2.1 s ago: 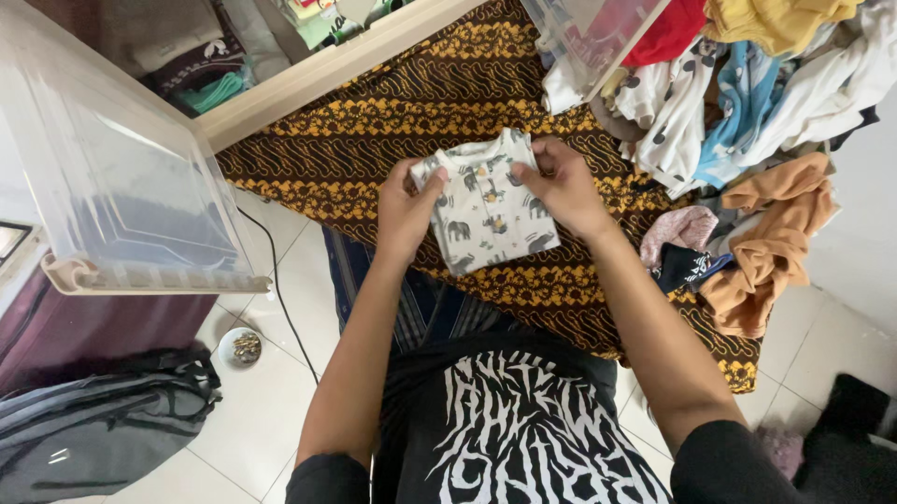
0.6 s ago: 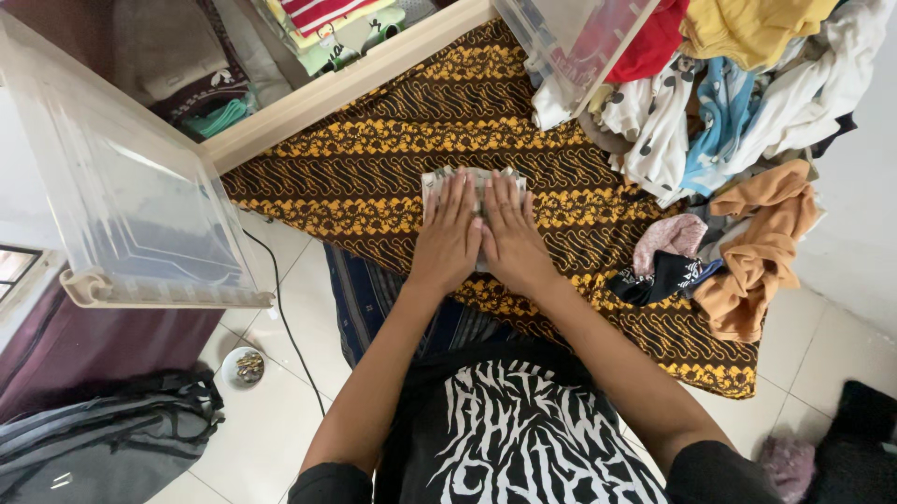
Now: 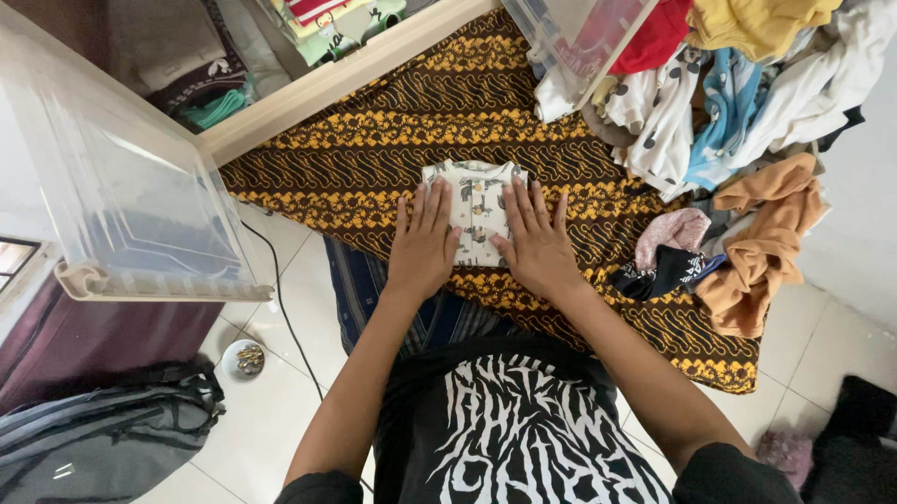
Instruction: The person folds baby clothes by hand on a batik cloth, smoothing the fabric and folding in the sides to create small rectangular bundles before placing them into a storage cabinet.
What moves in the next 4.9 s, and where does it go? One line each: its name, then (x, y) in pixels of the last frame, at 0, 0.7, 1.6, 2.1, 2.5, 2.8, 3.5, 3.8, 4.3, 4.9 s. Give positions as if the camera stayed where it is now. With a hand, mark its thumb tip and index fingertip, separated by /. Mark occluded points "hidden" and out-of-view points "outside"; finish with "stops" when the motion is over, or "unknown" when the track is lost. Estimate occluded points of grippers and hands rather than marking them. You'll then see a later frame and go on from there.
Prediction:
elephant-print baby onesie: (475, 214) (476, 215) (479, 216) (477, 218) (475, 222) (459, 209) (362, 64) outside outside outside
left hand: (458, 228)/(446, 187) (435, 190)/(424, 162) (441, 171)/(420, 158) (451, 220)/(451, 191) (446, 234)/(442, 194) (430, 224)/(418, 183) (335, 96)/(307, 55) (296, 26)/outside outside outside
right hand: (494, 236)/(512, 187) (518, 194)/(524, 153) (507, 182)/(522, 171) (506, 230)/(505, 203) (507, 231)/(507, 190) (495, 219)/(489, 168) (412, 62)/(389, 5) outside outside outside

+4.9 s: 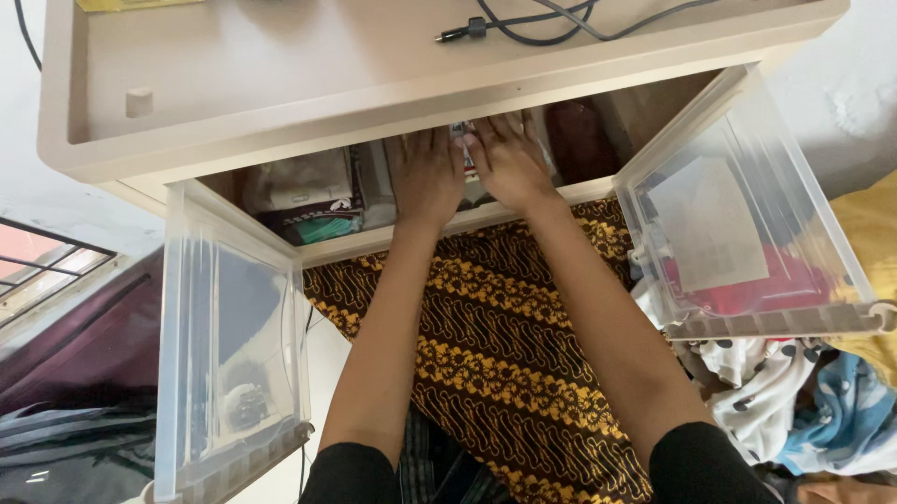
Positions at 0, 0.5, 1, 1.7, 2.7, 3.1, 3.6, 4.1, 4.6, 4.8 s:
elephant-print baby onesie: (461, 140) (479, 144) (479, 144) (479, 144) (479, 144) (479, 144) hidden hidden hidden hidden
white baby onesie with green lettering: (649, 301) (649, 301) (649, 301) (649, 301) (645, 327) (593, 365) (555, 412) (536, 429) (544, 406) (575, 401)
left hand: (458, 138)/(439, 110) (471, 223)/(475, 181) (526, 449)/(541, 431) outside (671, 377)/(673, 349) (598, 392)/(599, 371) (564, 443)/(561, 414) (509, 449)/(488, 445) (476, 448)/(464, 441) (525, 488)/(534, 486)
right hand: (468, 134)/(474, 109) (503, 214)/(501, 176) (564, 451)/(556, 430) outside (696, 446)/(739, 418) (687, 440)/(725, 406) (594, 464)/(591, 441) (610, 494)/(589, 447) (647, 483)/(670, 454) (635, 478)/(606, 452)

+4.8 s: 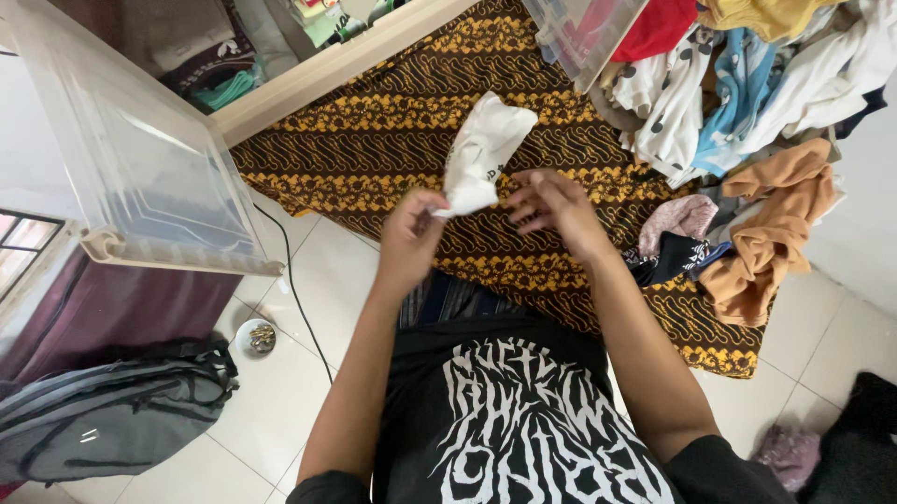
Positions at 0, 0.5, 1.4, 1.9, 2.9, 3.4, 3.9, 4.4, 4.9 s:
white baby onesie with green lettering: (484, 154) (525, 184) (481, 213) (498, 182) (494, 175) (489, 194) stops
left hand: (447, 218)/(449, 208) (471, 191)/(499, 171) (513, 188)/(492, 184) (411, 171)/(394, 152) (406, 225)/(425, 204) (381, 251)/(408, 232) (451, 194)/(450, 160) (445, 197)/(434, 154) (441, 197)/(434, 156)
right hand: (534, 176)/(514, 175) (562, 216)/(545, 199) (517, 194)/(516, 174) (611, 182)/(602, 162) (606, 206)/(579, 185) (606, 230)/(588, 217) (469, 203)/(462, 162) (500, 185)/(518, 140) (465, 185)/(474, 144)

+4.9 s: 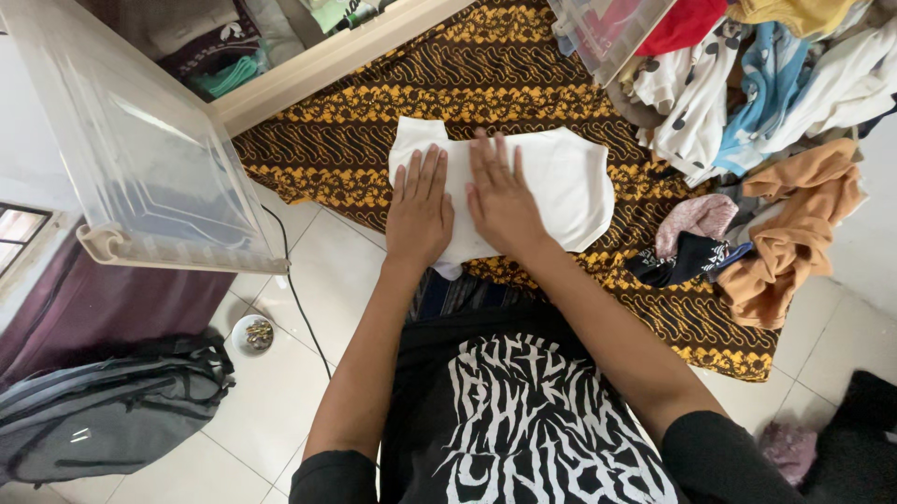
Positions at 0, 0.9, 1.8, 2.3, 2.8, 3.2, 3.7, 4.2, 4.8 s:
left hand: (446, 197)/(439, 154) (392, 161)/(397, 147) (429, 170)/(428, 148) (451, 191)/(435, 150) (450, 191)/(436, 148) (444, 192)/(436, 150) (446, 192)/(436, 151) (522, 194)/(519, 155) (428, 184)/(428, 150)
right hand: (471, 186)/(481, 142) (493, 187)/(513, 138) (488, 189)/(495, 147) (481, 193)/(493, 145) (528, 182)/(550, 139) (441, 195)/(441, 152) (519, 179)/(543, 133) stops

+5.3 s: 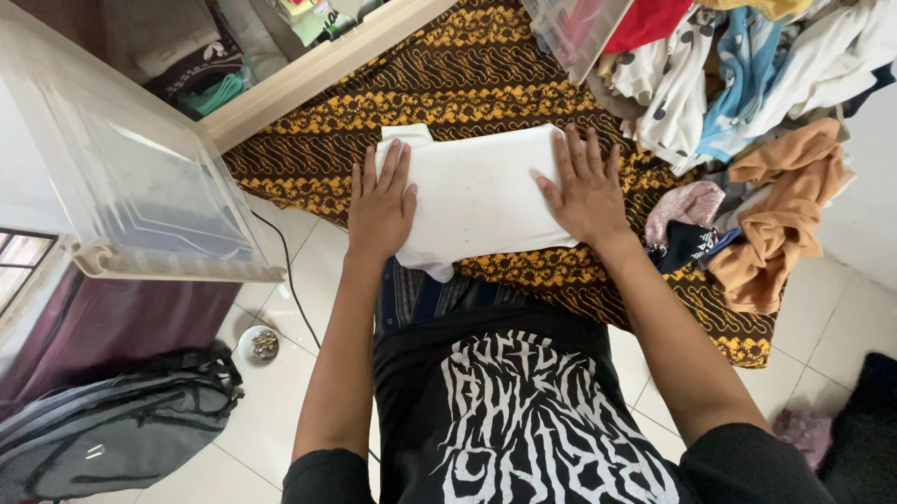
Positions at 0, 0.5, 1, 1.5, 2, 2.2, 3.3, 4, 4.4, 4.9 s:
left hand: (411, 187)/(404, 148) (390, 177)/(395, 149) (420, 173)/(420, 152) (439, 196)/(427, 155) (436, 195)/(425, 158) (465, 200)/(456, 162) (440, 207)/(432, 168) (441, 206)/(433, 166) (505, 195)/(496, 157) (438, 198)/(431, 158)
right hand: (540, 177)/(561, 130) (559, 172)/(569, 136) (490, 172)/(484, 141) (512, 193)/(522, 146) (542, 188)/(543, 147) (491, 200)/(481, 157) (450, 204)/(445, 164) (507, 196)/(519, 149) stops

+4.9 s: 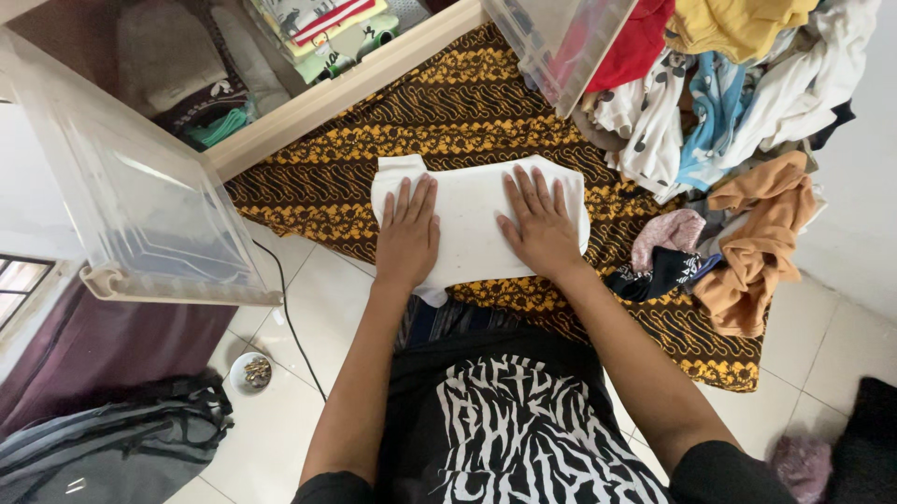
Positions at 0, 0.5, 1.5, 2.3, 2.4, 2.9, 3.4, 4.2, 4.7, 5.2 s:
left hand: (436, 219)/(430, 181) (437, 222)/(432, 182) (418, 209)/(425, 181) (382, 179)/(378, 165) (386, 181)/(381, 169) (381, 183)/(383, 177) (381, 196)/(370, 166) (380, 208)/(391, 196) (382, 211)/(390, 198) (386, 212)/(388, 199)
right hand: (501, 219)/(511, 174) (428, 224)/(431, 180) (521, 200)/(527, 170) (529, 163)/(525, 154) (530, 163)/(528, 155) (539, 163)/(534, 155) (547, 175)/(539, 169) (546, 194)/(537, 184) (449, 226)/(439, 209) (411, 211)/(404, 190)

